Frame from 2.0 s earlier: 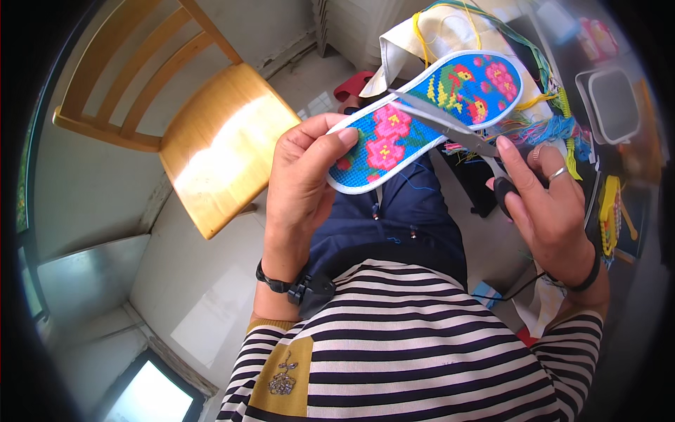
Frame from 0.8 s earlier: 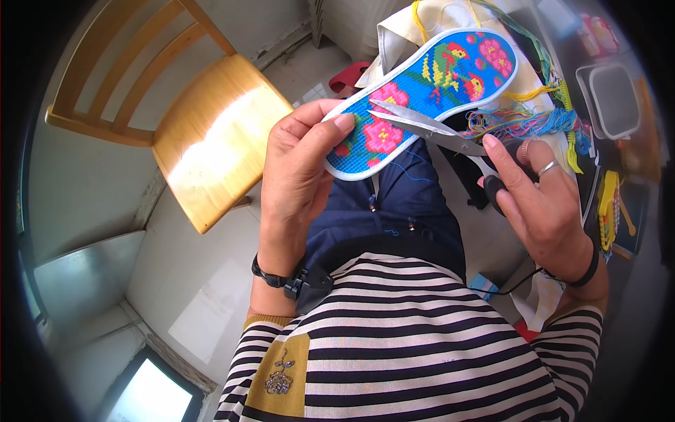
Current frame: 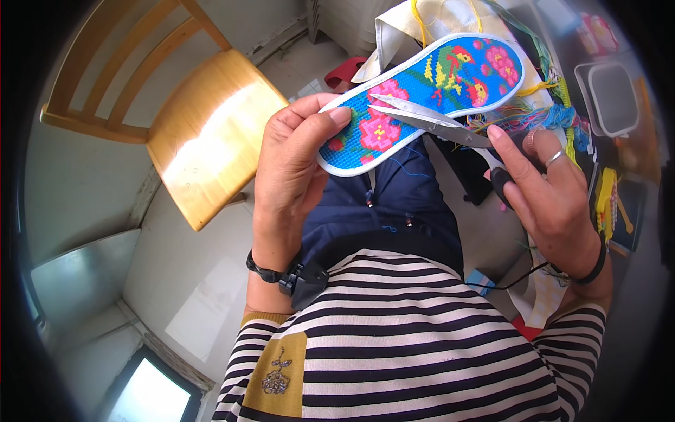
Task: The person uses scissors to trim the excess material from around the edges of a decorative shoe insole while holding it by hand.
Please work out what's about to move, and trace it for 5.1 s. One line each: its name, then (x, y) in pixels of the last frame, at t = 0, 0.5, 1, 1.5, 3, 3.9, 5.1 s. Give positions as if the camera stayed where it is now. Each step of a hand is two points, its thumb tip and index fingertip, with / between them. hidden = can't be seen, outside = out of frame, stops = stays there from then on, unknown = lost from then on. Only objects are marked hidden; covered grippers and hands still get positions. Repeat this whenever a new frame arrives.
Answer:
blue embroidered insole: (419, 102) (418, 118) (419, 110) (427, 97) (417, 109) (418, 109) (412, 69)
black-handled scissors: (468, 138) (468, 141) (461, 141) (475, 125) (472, 136) (461, 137) (470, 125)
left hand: (341, 109)/(358, 100) (345, 121)/(357, 116) (337, 108)/(356, 102) (339, 104)/(355, 101) (335, 111)/(351, 104) (333, 112)/(347, 109) (331, 99)/(343, 87)
right hand: (517, 177)/(498, 131) (522, 171)/(497, 131) (500, 183)/(486, 137) (506, 173)/(502, 124) (524, 167)/(503, 127) (511, 169)/(489, 128) (515, 166)/(502, 120)

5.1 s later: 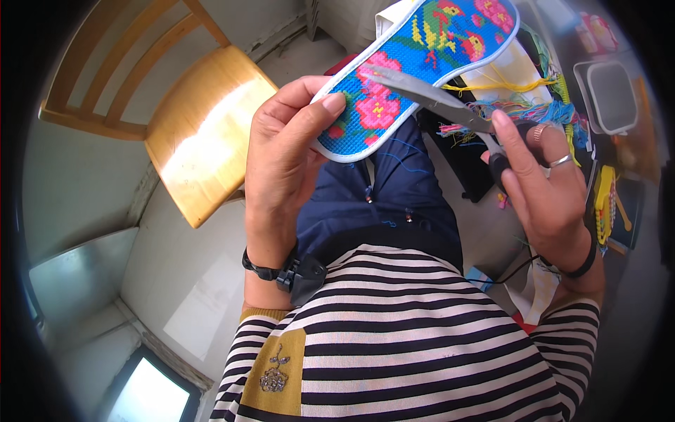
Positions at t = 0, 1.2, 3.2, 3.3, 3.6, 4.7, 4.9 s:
blue embroidered insole: (415, 63) (416, 97) (423, 86) stops
black-handled scissors: (471, 120) (463, 128) (470, 130) (470, 130) (470, 129) (459, 132) (494, 98)
left hand: (334, 92)/(346, 81) (340, 108)/(351, 98) (342, 108)/(357, 91) stops
right hand: (516, 161)/(504, 115) (513, 153)/(492, 117) (519, 159)/(500, 122) (519, 159)/(500, 122) (520, 159)/(500, 120) (492, 175)/(482, 129) (513, 157)/(510, 109)

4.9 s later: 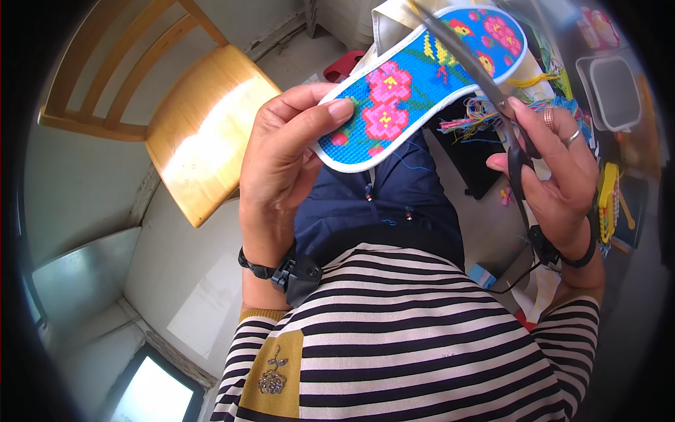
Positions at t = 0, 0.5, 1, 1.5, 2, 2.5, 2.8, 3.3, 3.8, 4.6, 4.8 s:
blue embroidered insole: (421, 83) (418, 81) (418, 80) (415, 79) (419, 83) (424, 87) (406, 84) (421, 73) (424, 77) (420, 88) (422, 90)
black-handled scissors: (494, 93) (467, 128) (462, 134) (468, 132) (467, 130) (459, 127) (445, 128) (470, 117) (484, 122) (473, 126) (473, 124)
right hand: (515, 155)/(510, 104) (514, 169)/(497, 125) (511, 173)/(495, 129) (513, 173)/(499, 128) (516, 169)/(498, 124) (505, 166)/(486, 125) (486, 181)/(470, 132) (508, 164)/(496, 114) (523, 167)/(509, 123) (523, 162)/(503, 117) (522, 166)/(502, 119)

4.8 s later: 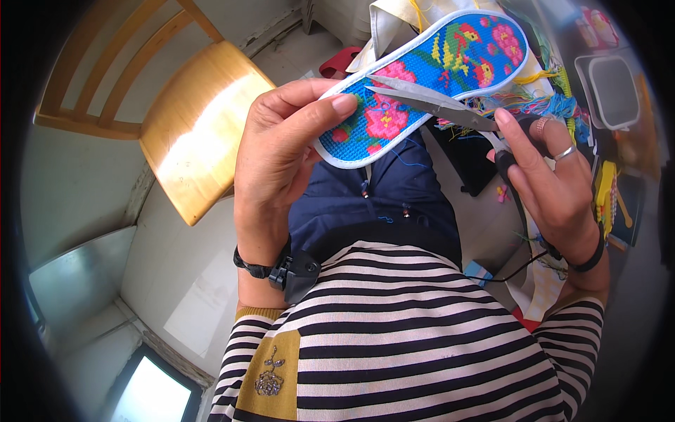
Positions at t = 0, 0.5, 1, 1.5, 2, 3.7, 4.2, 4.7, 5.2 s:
blue embroidered insole: (422, 84) (423, 86) (422, 98) (421, 109) (420, 94) (422, 104) (425, 104) (424, 90) (419, 82)
black-handled scissors: (474, 120) (476, 120) (477, 121) (459, 126) (552, 79) (471, 126) (461, 126) (514, 68) (462, 127)
left hand: (343, 98)/(352, 84) (344, 97)/(355, 85) (344, 108)/(354, 92) (334, 107)/(349, 96) (335, 106)/(349, 94) (338, 108)/(353, 94) (344, 108)/(357, 99) (344, 105)/(358, 94) (341, 105)/(354, 92)
right hand: (522, 163)/(503, 115) (527, 153)/(507, 114) (531, 151)/(512, 111) (510, 154)/(491, 115) (519, 163)/(531, 94) (523, 156)/(503, 115) (511, 156)/(491, 116) (531, 133)/(532, 81) (511, 165)/(494, 120)

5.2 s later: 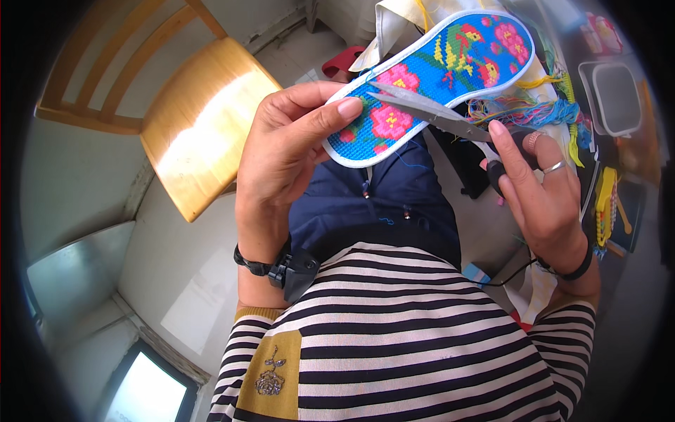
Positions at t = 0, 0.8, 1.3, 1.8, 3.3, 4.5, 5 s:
blue embroidered insole: (426, 83) (419, 67) (423, 93) (421, 113) stops
right hand: (515, 169)/(499, 124) (510, 165)/(495, 119) (522, 160)/(505, 119) (524, 159)/(501, 120) (522, 160)/(501, 121) (524, 160)/(503, 123) (528, 160)/(507, 121)

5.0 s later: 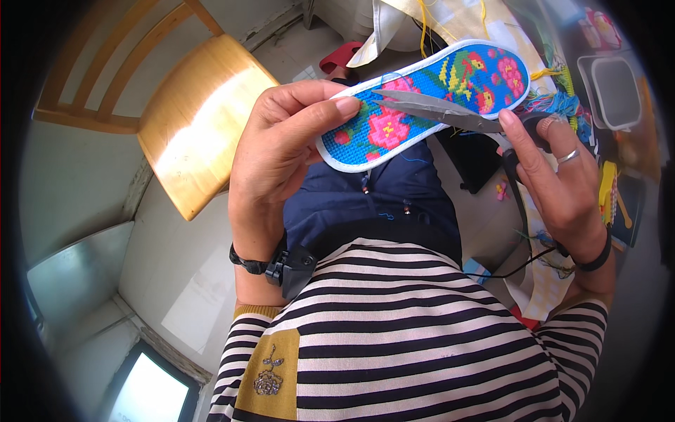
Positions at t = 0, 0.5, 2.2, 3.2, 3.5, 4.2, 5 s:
black-handled scissors: (478, 122) (460, 121) (480, 127) (466, 123) (542, 83) (477, 126) (483, 130)
left hand: (345, 98)/(359, 94) (341, 100)/(355, 95) (341, 97)/(359, 91) (335, 89)/(353, 90) (337, 94)/(354, 92) (334, 94)/(352, 94) (353, 100)/(364, 103)
right hand: (530, 153)/(509, 113) (505, 161)/(489, 115) (530, 156)/(510, 115) (513, 154)/(495, 114) (508, 161)/(522, 98) (529, 152)/(506, 116) (539, 159)/(512, 117)

